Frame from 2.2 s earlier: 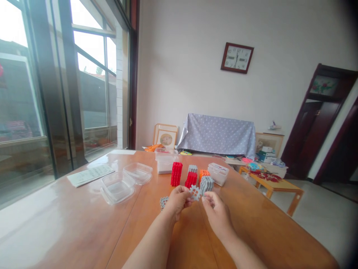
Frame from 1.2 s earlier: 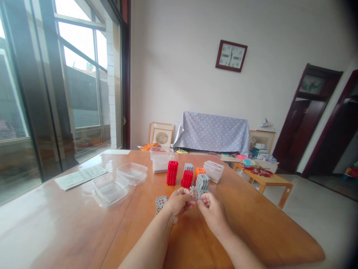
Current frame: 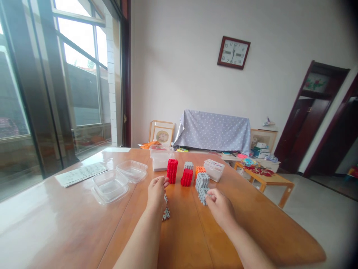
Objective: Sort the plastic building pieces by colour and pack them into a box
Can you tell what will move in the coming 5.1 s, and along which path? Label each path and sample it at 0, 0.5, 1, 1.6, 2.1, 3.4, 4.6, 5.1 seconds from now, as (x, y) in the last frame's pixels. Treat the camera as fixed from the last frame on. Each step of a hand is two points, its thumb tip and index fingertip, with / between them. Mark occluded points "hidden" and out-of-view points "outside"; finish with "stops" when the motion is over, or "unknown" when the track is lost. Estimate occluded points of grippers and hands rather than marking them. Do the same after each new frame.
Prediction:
grey plastic building piece: (166, 199) (158, 199) (187, 201) stops
grey plastic building piece: (166, 214) (157, 212) (193, 212) stops
left hand: (165, 177)/(164, 178) (146, 178)/(145, 178) (180, 190)/(179, 189) (184, 205)/(187, 200) (188, 200)/(190, 194) (206, 205)/(204, 200) (186, 193)/(188, 190) (183, 193)/(184, 191)
right hand: (208, 197)/(208, 196) (153, 220)/(153, 202) (195, 203)/(190, 196) (212, 200)/(216, 189) (210, 193)/(215, 186) (218, 194)/(216, 190) (217, 199)/(219, 192) (209, 202)/(215, 196)

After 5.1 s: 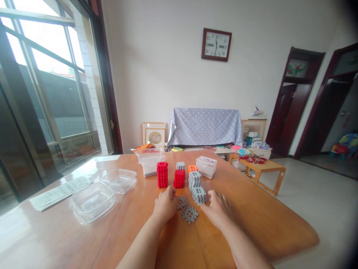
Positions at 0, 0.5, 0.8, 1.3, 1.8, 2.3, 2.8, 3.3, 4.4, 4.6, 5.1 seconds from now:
grey plastic building piece: (182, 203) (181, 202) (184, 198) (189, 190) (191, 191) (192, 192) (200, 192) (199, 192) hidden hidden hidden
grey plastic building piece: (190, 214) (190, 214) (190, 214) (190, 214) (190, 214) (190, 214) (190, 214) (189, 212) (190, 197) (190, 196) (193, 197)
left hand: (174, 199)/(175, 196) (178, 210)/(178, 203) (177, 199)/(177, 203) (183, 192)/(182, 194) (186, 197)/(184, 196) (187, 196)/(185, 196) (183, 193)/(181, 196) (195, 220)/(188, 206) (186, 195)/(187, 195) (184, 194)/(185, 193) (189, 202)/(188, 198)
right hand: (203, 203)/(208, 196) (206, 199)/(209, 194) (207, 197)/(209, 192) (197, 202)/(197, 202) (199, 200)/(198, 199) (199, 200)/(197, 199) (209, 194)/(207, 195) (206, 196)/(206, 194) (199, 202)/(195, 196) (199, 203)/(197, 198) (199, 200)/(199, 205)

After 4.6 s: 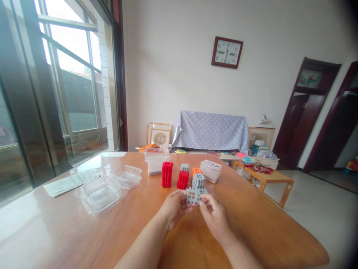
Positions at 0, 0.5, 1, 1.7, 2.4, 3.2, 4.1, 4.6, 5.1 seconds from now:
grey plastic building piece: (194, 197) (196, 198) (193, 197) (197, 197) (203, 195) stops
left hand: (188, 194)/(189, 194) (193, 202)/(192, 198) (189, 196)/(185, 197) (192, 198)/(187, 198) (192, 195)/(190, 197) (192, 191)/(201, 192) (184, 196)/(184, 202) (183, 201)/(185, 203) (185, 205)/(186, 206)
right hand: (203, 204)/(201, 200) (203, 202)/(202, 206) (203, 204)/(202, 202) (195, 208)/(201, 199) (204, 196)/(212, 193) (213, 199)/(208, 201) (214, 199)/(212, 197) (214, 200)/(212, 197) (214, 200)/(211, 200)

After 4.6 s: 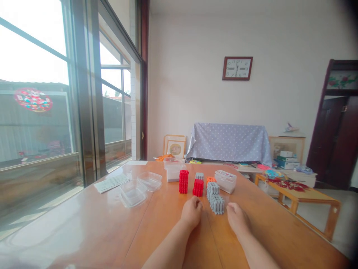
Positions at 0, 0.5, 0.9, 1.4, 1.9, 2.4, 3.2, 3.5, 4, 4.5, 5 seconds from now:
clear plastic box with hinged, labelled lid: (225, 181) (225, 181) (225, 181) (225, 181) (224, 178) (225, 179) (231, 181) (235, 177) (218, 182) (192, 200) (179, 205)
left hand: (199, 204)/(200, 206) (201, 208)/(202, 209) (201, 210)/(202, 211) (201, 206)/(202, 208) (200, 203)/(202, 206) (201, 202)/(201, 206) (201, 202)/(201, 205) (201, 202)/(200, 205) (198, 198)/(198, 203) (172, 196)/(173, 192) (163, 201)/(166, 190)
right hand: (229, 207)/(227, 205) (229, 207)/(227, 207) (228, 206)/(225, 210) (229, 202)/(226, 203) (229, 189)/(229, 183) (230, 186)/(231, 180) (237, 185)/(235, 186) (243, 183)/(242, 182) (231, 191)/(228, 190) (202, 207)/(200, 209) (192, 211)/(187, 206)

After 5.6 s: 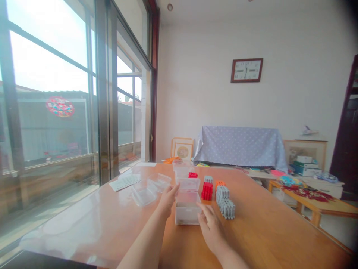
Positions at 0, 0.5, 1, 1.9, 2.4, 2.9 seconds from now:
clear plastic box with hinged, labelled lid: (188, 209) (186, 210) (180, 209) (171, 205) (168, 204) (168, 204)
left hand: (179, 184)/(180, 189) (176, 183)/(174, 191) (170, 189)/(168, 189) (161, 183)/(160, 184) (187, 195)/(187, 191) (195, 201)/(192, 196)
right hand: (202, 215)/(197, 204) (201, 215)/(197, 203) (196, 219)/(197, 199) (191, 225)/(189, 214) (194, 215)/(193, 211) (198, 212)/(193, 211)

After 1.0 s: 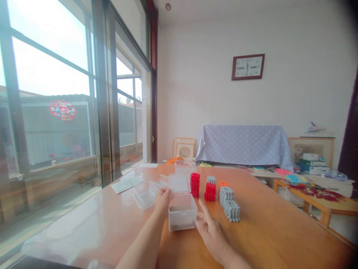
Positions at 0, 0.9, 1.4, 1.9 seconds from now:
clear plastic box with hinged, labelled lid: (182, 212) (173, 208) (169, 207) (169, 207)
left hand: (171, 191)/(170, 192) (163, 185)/(162, 186) (189, 198)/(189, 194) (198, 204)/(195, 198)
right hand: (199, 223)/(200, 202) (194, 229)/(191, 217) (197, 219)/(195, 214) (201, 215)/(196, 214)

